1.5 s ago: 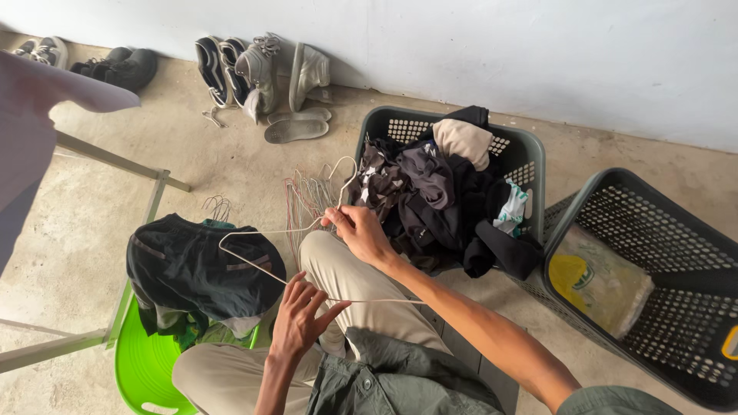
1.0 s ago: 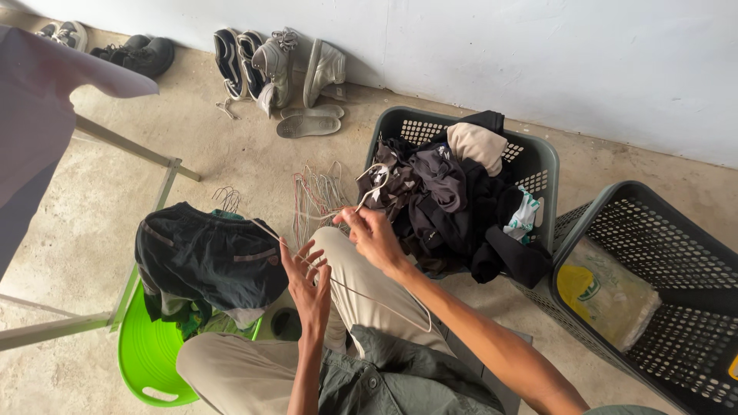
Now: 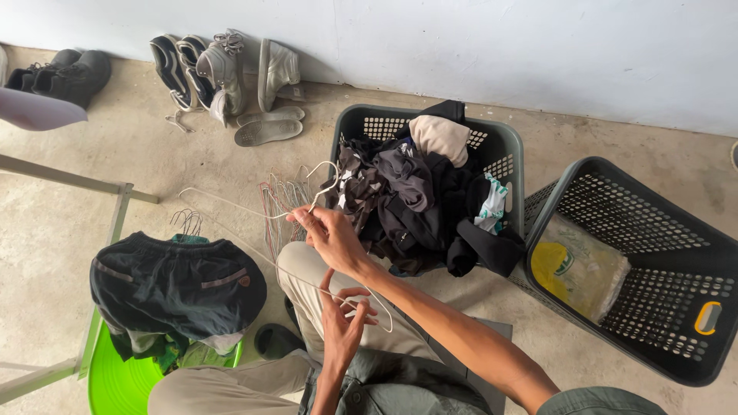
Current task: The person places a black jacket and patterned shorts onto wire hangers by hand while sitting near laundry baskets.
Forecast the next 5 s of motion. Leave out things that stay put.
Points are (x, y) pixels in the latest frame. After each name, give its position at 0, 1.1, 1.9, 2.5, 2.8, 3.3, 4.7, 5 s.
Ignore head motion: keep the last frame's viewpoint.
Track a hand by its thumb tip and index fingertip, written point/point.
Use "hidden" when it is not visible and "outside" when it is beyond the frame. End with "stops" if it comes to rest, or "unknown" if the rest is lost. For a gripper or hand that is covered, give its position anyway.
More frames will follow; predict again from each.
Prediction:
white wire hanger: (294, 240) (476, 208) (474, 197) (435, 155) (408, 159) (270, 181) (339, 188) (334, 188)
black zip jacket: (406, 184) (402, 186) (403, 149) (348, 165) (334, 195) (166, 250) (194, 268) (243, 260)
left hand: (364, 299)/(332, 269) (405, 210)/(393, 166) (373, 126)/(387, 112) (255, 185)/(276, 170) (314, 256)/(353, 251) (118, 259)/(133, 234) (91, 278)/(96, 268) (197, 301)/(167, 310)
right hand: (300, 212)/(291, 220) (504, 191)/(487, 193) (448, 199)/(467, 188) (426, 171)/(426, 161) (401, 176)/(398, 161) (253, 210)/(252, 197) (334, 191)/(343, 194) (324, 203)/(331, 205)

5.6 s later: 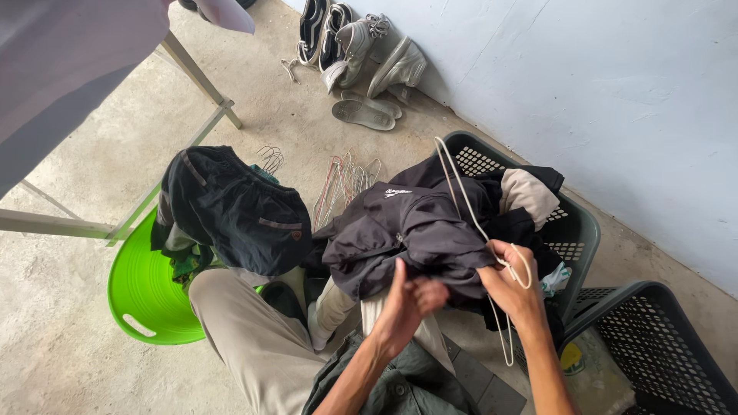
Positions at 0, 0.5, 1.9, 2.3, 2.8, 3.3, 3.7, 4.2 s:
white wire hanger: (490, 254) (471, 285) (196, 2) (231, 22) (385, 74) (372, 105) (364, 126) (422, 170)
black zip jacket: (409, 236) (408, 234) (198, 114) (191, 107) (219, 64) (296, 100) (291, 107) (282, 98)
left hand: (401, 268)/(435, 286) (352, 249)/(354, 257) (179, 75)/(179, 51) (83, 54)/(151, 55) outside outside outside outside
right hand: (474, 254)/(480, 261) (440, 305)/(453, 285) outside/(130, 0) (161, 16)/(182, 38) (333, 63)/(340, 65) (314, 97)/(328, 95) (313, 107)/(324, 118) (394, 127)/(377, 145)

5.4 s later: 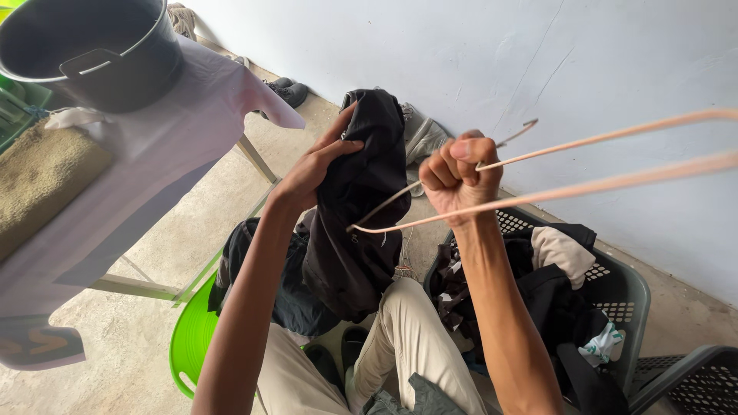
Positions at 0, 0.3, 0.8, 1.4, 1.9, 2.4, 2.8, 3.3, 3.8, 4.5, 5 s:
white wire hanger: (496, 173) (440, 184) (395, 193) (416, 200) (408, 214) (379, 202) (378, 203) (387, 196) (379, 194) (356, 203) (370, 189)
black zip jacket: (360, 202) (354, 202) (349, 220) (353, 217) (348, 223) (366, 240) (354, 237) (374, 230) (367, 233) (361, 241) (364, 234)
left hand: (356, 148)/(357, 103) (352, 152)/(355, 109) (297, 135)/(290, 101) (265, 186)/(253, 130) (294, 170)/(277, 133) (374, 225)/(355, 228) (422, 245)/(414, 232) (368, 263)/(361, 256) (298, 193)/(267, 180) (355, 236)/(350, 232) (377, 281)/(362, 267)
right hand: (459, 150)/(477, 176) (416, 141)/(440, 158) (404, 172)/(417, 197) (424, 182)/(438, 206) (414, 200)/(432, 215) (374, 183)/(392, 208) (354, 194)/(371, 200) (368, 184)/(384, 188) (362, 183)/(381, 195) (349, 187)/(368, 203) (360, 169)/(378, 187)

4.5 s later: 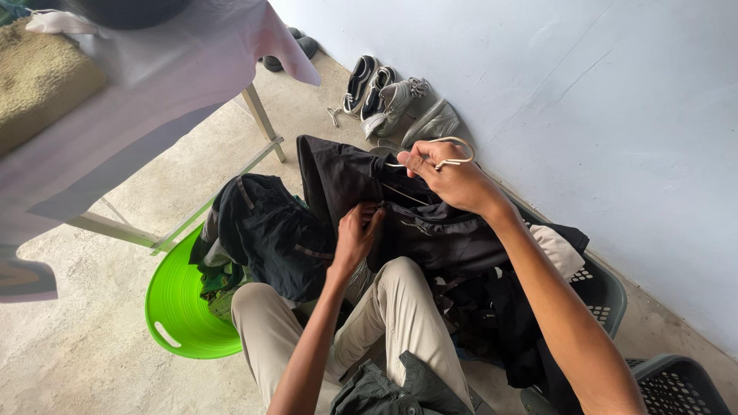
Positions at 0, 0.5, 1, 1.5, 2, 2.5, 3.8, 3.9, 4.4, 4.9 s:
white wire hanger: (409, 173) (427, 161) (426, 148) (451, 145) (471, 238) (451, 288) (445, 294) (445, 294) (453, 289) (443, 275)
black zip jacket: (392, 213) (397, 207) (394, 203) (398, 199) (361, 252) (349, 301) (350, 300) (354, 300) (356, 303) (362, 304)
left hand: (381, 208)/(376, 203) (397, 256)/(382, 240) (380, 239)/(370, 207) (320, 253)/(317, 239) (237, 315)/(235, 296) (313, 368)/(282, 309) (350, 331)/(342, 328) (346, 330)/(340, 328) (338, 332)/(330, 331) (323, 261)/(310, 241)
right hand: (401, 156)/(414, 176) (416, 138)/(427, 161) (424, 116)/(428, 150) (460, 108)/(459, 141) (480, 213)/(475, 229) (448, 276)/(447, 285) (363, 333)/(373, 335) (374, 325)/(386, 328) (449, 288)/(457, 299) (440, 274)/(438, 283)

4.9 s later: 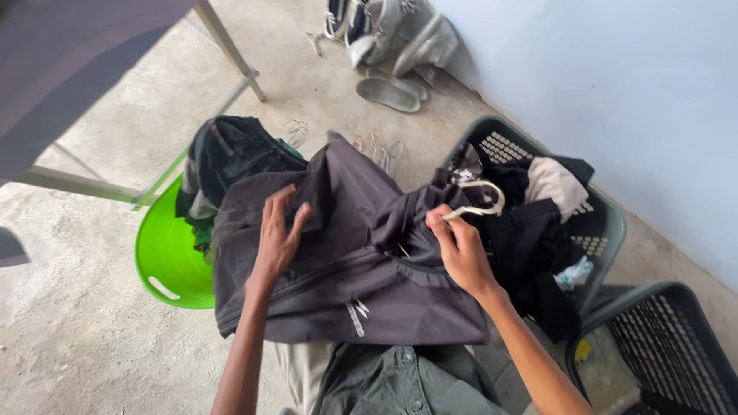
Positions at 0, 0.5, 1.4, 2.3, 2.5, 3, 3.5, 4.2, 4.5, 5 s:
white wire hanger: (438, 219) (552, 156) (248, 64) (103, 122) (103, 102) (208, 114) (195, 153) (232, 190) (208, 166) (150, 195)
black zip jacket: (352, 254) (416, 210) (187, 172) (174, 189) (170, 183) (162, 179) (210, 193) (217, 225) (208, 206) (158, 225)
left hand: (307, 210)/(291, 189) (334, 246)/(323, 240) (104, 292)/(86, 253) (284, 248)/(287, 245) (221, 277)/(240, 254) (187, 256)/(140, 252) (262, 233)/(238, 215) (196, 243)/(187, 228) (202, 247)/(209, 239) (210, 248)/(200, 238)
right hand: (435, 218)/(433, 227) (569, 135)/(555, 160) (247, 45)/(233, 53) (86, 111)/(98, 138) (87, 86)/(98, 116) (195, 97)/(208, 120) (180, 144)/(194, 161) (218, 181)/(232, 201) (192, 155)/(205, 177) (132, 188)/(139, 208)

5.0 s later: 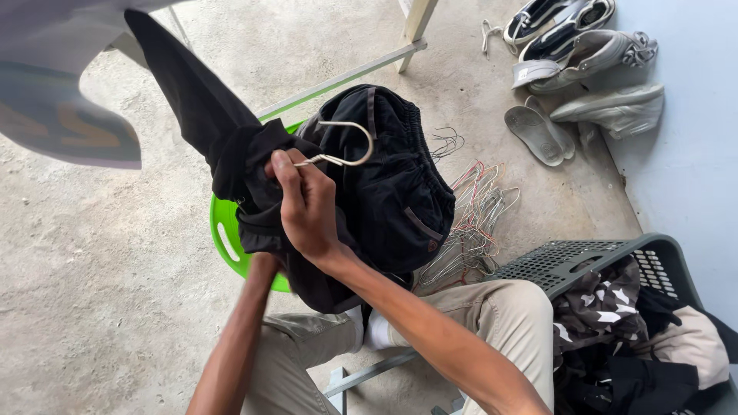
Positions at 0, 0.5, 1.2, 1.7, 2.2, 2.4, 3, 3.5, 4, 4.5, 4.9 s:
white wire hanger: (288, 167) (342, 156) (444, 160) (441, 158) (446, 152) (441, 153) stops
black zip jacket: (263, 184) (301, 172) (372, 186) (359, 195) (362, 194) (366, 198) (377, 186) stops
thin pale wire hanger: hidden hidden hidden hidden hidden hidden hidden (473, 229) (473, 229) (482, 228) (522, 225)
left hand: (286, 212)/(280, 194) (292, 239)/(289, 245) (311, 168)/(280, 149) (332, 197)/(306, 188) (307, 173)/(297, 187) (303, 187)/(295, 192) (410, 214)/(413, 182) (414, 220)/(413, 184) (418, 223)/(415, 184) (438, 266)/(440, 242) (472, 256)/(461, 237)
right hand: (282, 160)/(272, 182) (339, 144)/(330, 167) (446, 157)/(431, 173) (435, 155)/(452, 160) (439, 151)/(454, 156) (433, 151)/(449, 155) (483, 196)/(484, 201) (484, 237)/(488, 232) (490, 233)/(484, 235) (496, 236)/(491, 237) (539, 233)/(529, 238)

